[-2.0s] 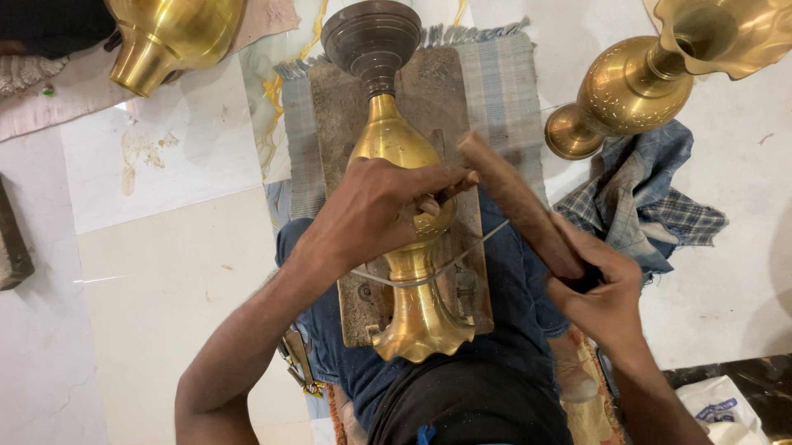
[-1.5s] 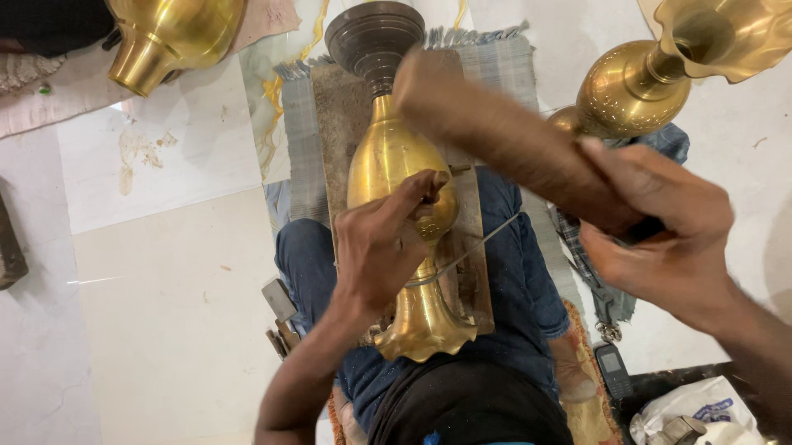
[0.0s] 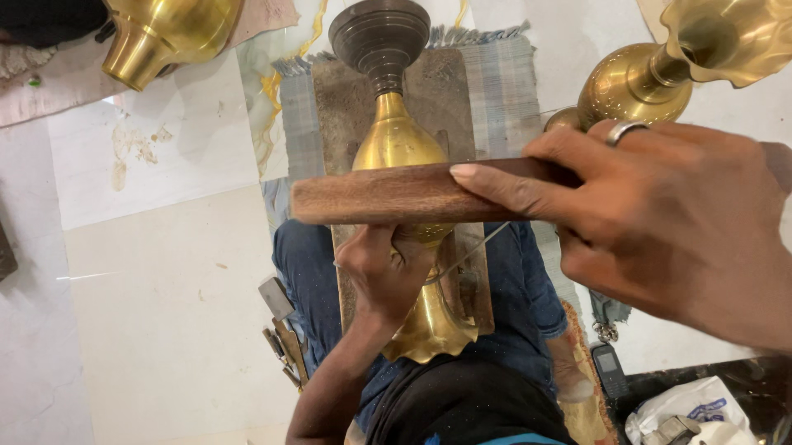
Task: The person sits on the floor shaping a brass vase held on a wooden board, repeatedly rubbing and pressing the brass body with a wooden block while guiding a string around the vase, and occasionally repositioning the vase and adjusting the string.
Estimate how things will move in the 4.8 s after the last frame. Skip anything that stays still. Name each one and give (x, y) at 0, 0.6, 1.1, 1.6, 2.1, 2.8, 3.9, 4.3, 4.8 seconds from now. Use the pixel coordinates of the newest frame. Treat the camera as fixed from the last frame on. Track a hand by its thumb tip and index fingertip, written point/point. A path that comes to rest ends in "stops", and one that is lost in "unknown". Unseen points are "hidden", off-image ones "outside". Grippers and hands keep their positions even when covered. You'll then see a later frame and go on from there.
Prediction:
wooden mallet block: (476, 192) (523, 230) (574, 223) (483, 163) (469, 157) (556, 239) (523, 284) (535, 269) (589, 243)
small engraving chisel: hidden (446, 191) (458, 202) (424, 195) (370, 193) (476, 216) (470, 249) (473, 240) (464, 221)
left hand: (408, 222)/(407, 208) (427, 212)/(459, 179) (434, 214)/(466, 198) (403, 210)/(426, 178) (385, 201)/(378, 178) (426, 224)/(488, 204) (455, 234)/(475, 250) (462, 229)/(482, 240) (415, 220)/(475, 215)
right hand: (558, 207)/(463, 174) (524, 288)/(542, 235) (568, 283)/(601, 235) (585, 211)/(561, 150) (519, 223)/(515, 146) (524, 289)/(549, 252) (499, 295)/(529, 273) (516, 293)/(546, 274) (552, 287)/(583, 260)

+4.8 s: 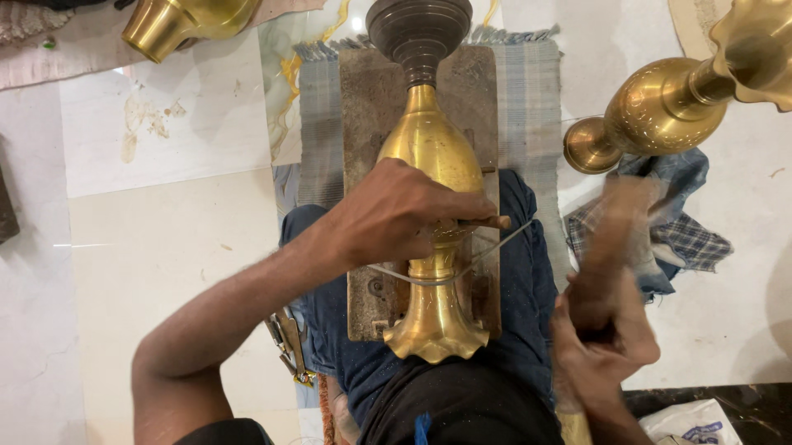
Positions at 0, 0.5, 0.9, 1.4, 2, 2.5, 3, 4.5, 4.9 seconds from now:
wooden mallet block: (606, 256) (539, 214) (523, 191) (480, 191) (546, 241) (539, 229) (585, 291) (540, 212) (430, 224)
small engraving chisel: (481, 222) (462, 212) (446, 202) (462, 208) (480, 214) (489, 232) (493, 250) hidden hidden
left hand: (431, 218)/(494, 218) (461, 231)/(483, 215) (431, 236)/(447, 189) (411, 199)/(406, 173) (443, 220)/(496, 194) (459, 209)/(507, 223) (463, 229)/(501, 245) (423, 231)/(451, 210) (430, 234)/(429, 241)
right hand: (563, 297)/(598, 272) (580, 271)/(594, 224) (611, 250)/(576, 178) (527, 236)/(525, 175) (512, 284)/(530, 278) (532, 271)/(549, 262) (512, 279)/(528, 276) (600, 259)/(602, 219) (565, 236)/(552, 186)

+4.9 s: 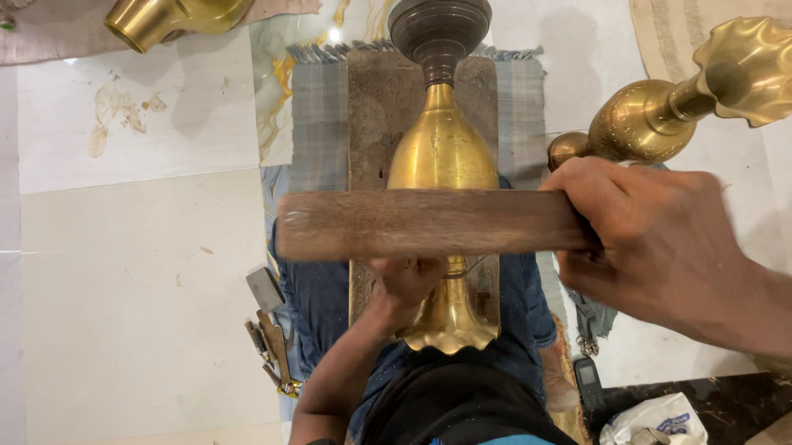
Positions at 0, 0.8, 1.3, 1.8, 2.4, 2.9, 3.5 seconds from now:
wooden mallet block: (439, 224) (544, 243) (548, 259) (638, 319) (547, 276) (544, 280) (582, 342)
small engraving chisel: hidden (494, 219) (500, 236) (505, 251) (503, 249) (494, 258) (494, 267)
left hand: (432, 236)/(431, 242) (454, 224)/(499, 210) (465, 224)/(505, 228) (470, 224)/(510, 246) (488, 227)/(507, 242) (478, 244)/(501, 256) (484, 246)/(486, 257)
right hand: (570, 235)/(560, 187) (495, 291)/(506, 285) (552, 291)/(571, 275) (542, 286)/(556, 288) (512, 281)/(526, 273) (511, 290)/(526, 285) (525, 284)/(537, 287)

